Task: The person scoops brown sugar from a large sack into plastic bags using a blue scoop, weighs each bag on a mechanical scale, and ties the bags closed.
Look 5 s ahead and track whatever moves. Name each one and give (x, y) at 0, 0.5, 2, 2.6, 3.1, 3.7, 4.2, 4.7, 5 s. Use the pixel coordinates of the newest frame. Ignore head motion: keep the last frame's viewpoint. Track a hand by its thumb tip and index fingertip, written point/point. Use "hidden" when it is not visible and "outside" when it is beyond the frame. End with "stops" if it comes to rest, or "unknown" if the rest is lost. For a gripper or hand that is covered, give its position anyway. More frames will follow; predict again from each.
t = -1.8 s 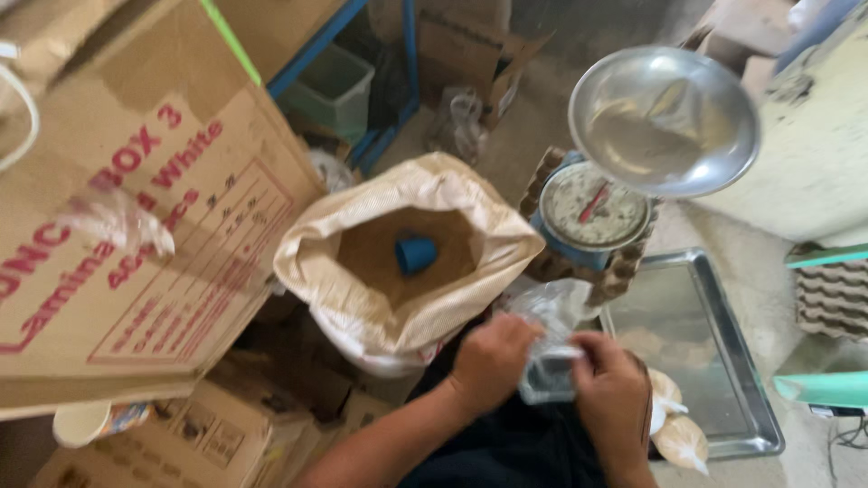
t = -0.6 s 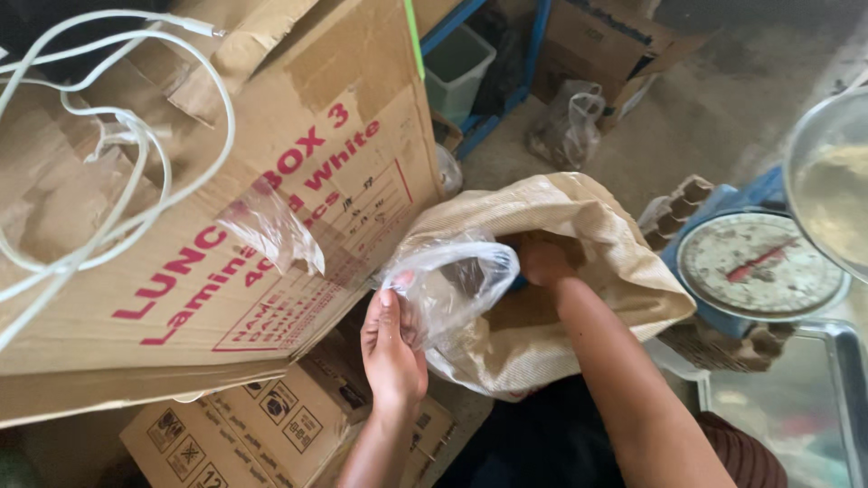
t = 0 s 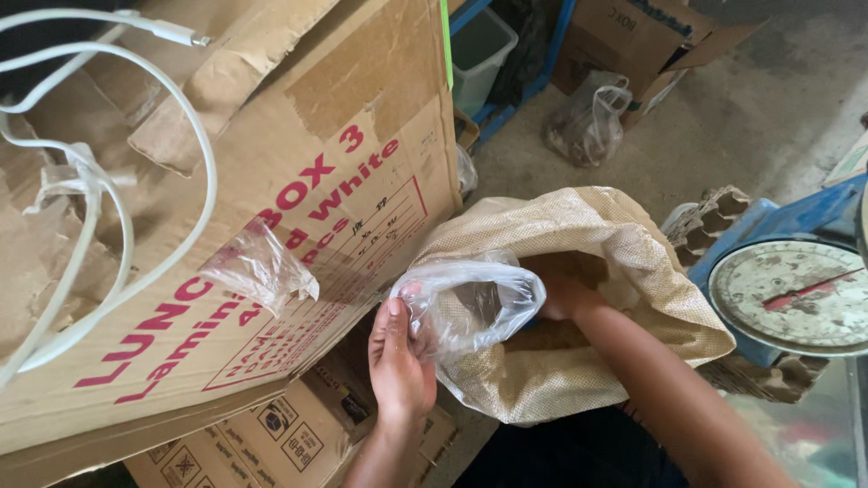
blue plastic scoop cup: (530, 316) hidden outside outside outside outside outside outside (557, 310)
clear plastic bag: (469, 304) (466, 305) outside outside outside outside outside outside outside
left hand: (391, 307)/(414, 291) (381, 317)/(406, 298) outside outside outside outside outside (800, 443)/(806, 420) outside
right hand: (524, 281)/(523, 281) (467, 313)/(465, 317) outside outside outside outside outside outside (536, 310)/(545, 310)

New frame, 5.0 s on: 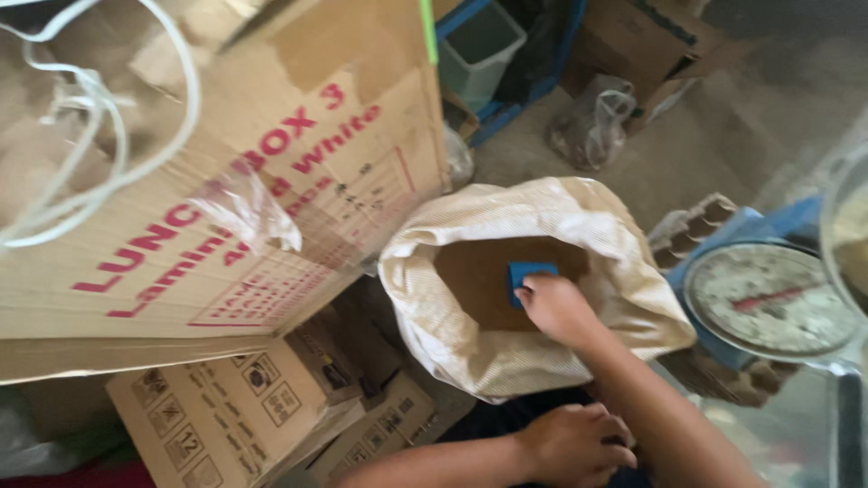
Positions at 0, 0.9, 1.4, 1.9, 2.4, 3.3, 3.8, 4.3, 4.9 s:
blue plastic scoop cup: (530, 282) (477, 291) (570, 269) outside outside outside outside outside hidden
clear plastic bag: (854, 237) (854, 237) (854, 237) (854, 237) outside outside outside outside outside
left hand: (613, 469)/(626, 464) (595, 483)/(615, 482) (621, 465)/(638, 460) (860, 226)/(815, 199) outside/(854, 215) outside outside (747, 443)/(745, 424) (594, 450)/(611, 442)
right hand: (519, 290)/(528, 291) (486, 287)/(487, 295) (626, 277)/(630, 291) outside outside outside outside outside (486, 277)/(491, 274)

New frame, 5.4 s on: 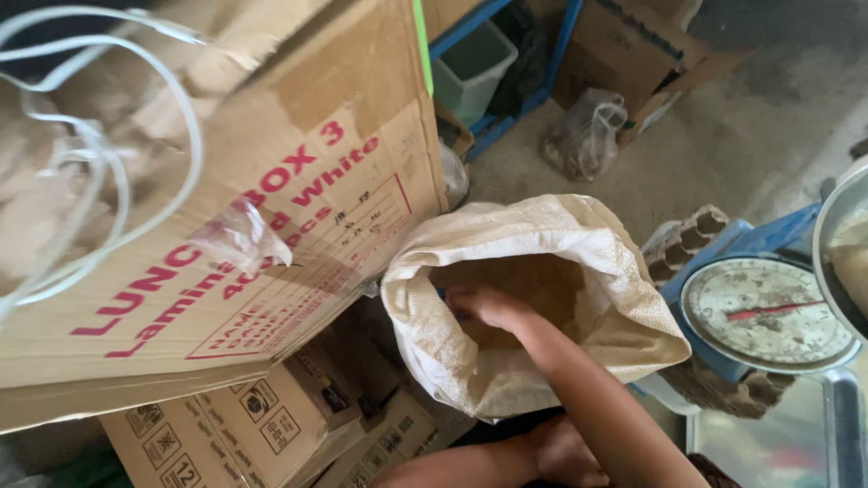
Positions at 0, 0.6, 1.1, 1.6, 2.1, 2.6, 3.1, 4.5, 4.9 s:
blue plastic scoop cup: hidden (549, 293) outside outside outside outside outside (561, 304) (524, 294)
clear plastic bag: (853, 255) (853, 255) (853, 255) (831, 264) (866, 251) outside outside outside outside
left hand: (612, 471)/(626, 453) outside (806, 278)/(807, 227) (847, 183)/(846, 202) outside outside outside outside/(679, 487) outside/(599, 485)
right hand: (453, 305)/(447, 310) (600, 303)/(604, 309) outside outside outside outside outside (589, 336)/(590, 332) (493, 312)/(497, 310)

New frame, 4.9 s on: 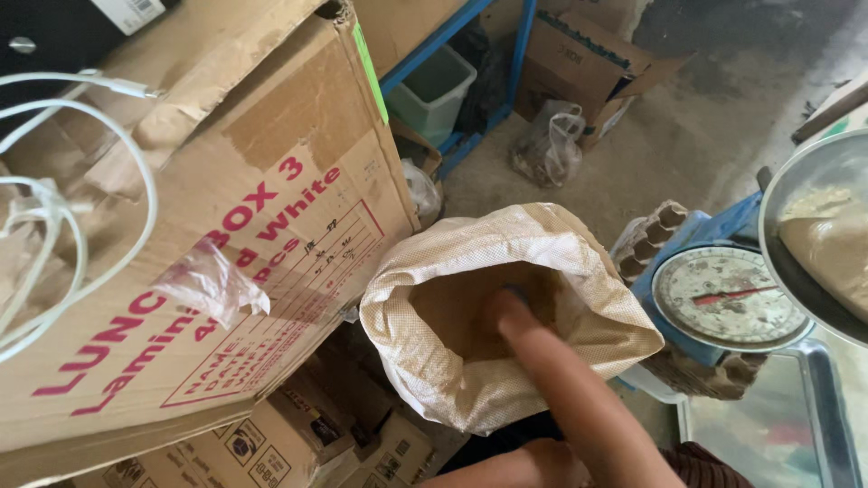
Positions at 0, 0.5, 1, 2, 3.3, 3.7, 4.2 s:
blue plastic scoop cup: (510, 294) (528, 287) (560, 273) outside outside outside (536, 278)
clear plastic bag: (833, 247) (833, 247) (833, 247) (843, 240) outside outside outside
left hand: outside/(596, 477) outside/(601, 482) (651, 462)/(657, 460) outside outside outside (730, 135)/(724, 126)
right hand: (481, 315)/(484, 312) (440, 342)/(434, 349) (608, 281)/(625, 299) outside outside outside (505, 294)/(517, 297)

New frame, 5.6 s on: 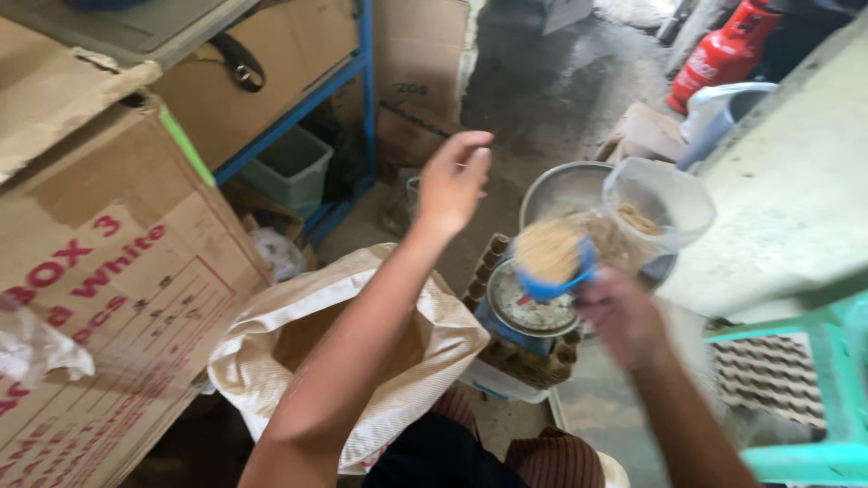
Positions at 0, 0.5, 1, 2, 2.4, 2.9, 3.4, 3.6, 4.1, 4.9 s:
blue plastic scoop cup: (553, 260) (662, 198) (654, 186) (435, 369) (403, 358) (365, 346) stops
clear plastic bag: (640, 220) (610, 230) (606, 229) (629, 226) (637, 222) (628, 234) (626, 198) (632, 196) (632, 177) (599, 205)
left hand: (489, 157)/(492, 141) (612, 170)/(604, 172) (616, 156)/(610, 159) (619, 176)/(619, 171) (619, 188)/(612, 189) (620, 197)/(603, 209) (612, 130)/(622, 137) (621, 123)/(630, 132) (617, 99)/(629, 105) (588, 139)/(580, 138)
right hand: (607, 277)/(604, 287) (705, 195)/(697, 207) (631, 213)/(644, 215) (448, 369)/(444, 351) (361, 369)/(348, 347) (667, 242)/(728, 183) (704, 171)/(699, 165) (716, 167)/(711, 163) (715, 151)/(707, 142) (654, 178)/(656, 174)

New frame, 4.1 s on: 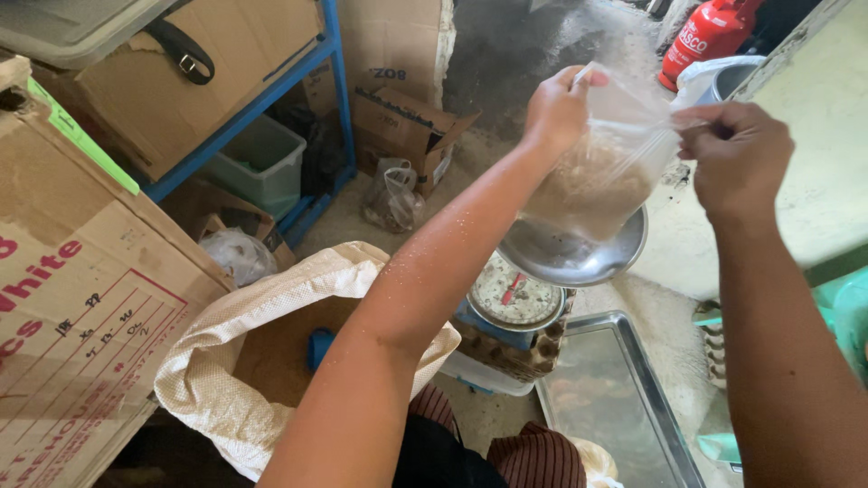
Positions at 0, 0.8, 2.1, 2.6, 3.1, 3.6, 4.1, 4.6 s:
clear plastic bag: (604, 163) (569, 193) (600, 162) (543, 387) outside outside outside outside
left hand: (589, 75)/(603, 82) (559, 121)/(552, 120) (605, 94)/(608, 92) (516, 327)/(519, 292) (411, 482)/(411, 480) outside outside/(479, 487) outside/(432, 487)
right hand: (694, 131)/(686, 121) (630, 162)/(632, 158) (668, 137)/(677, 109) (628, 380)/(614, 364) outside/(463, 485) outside/(446, 445) outside/(389, 473) outside/(386, 484)

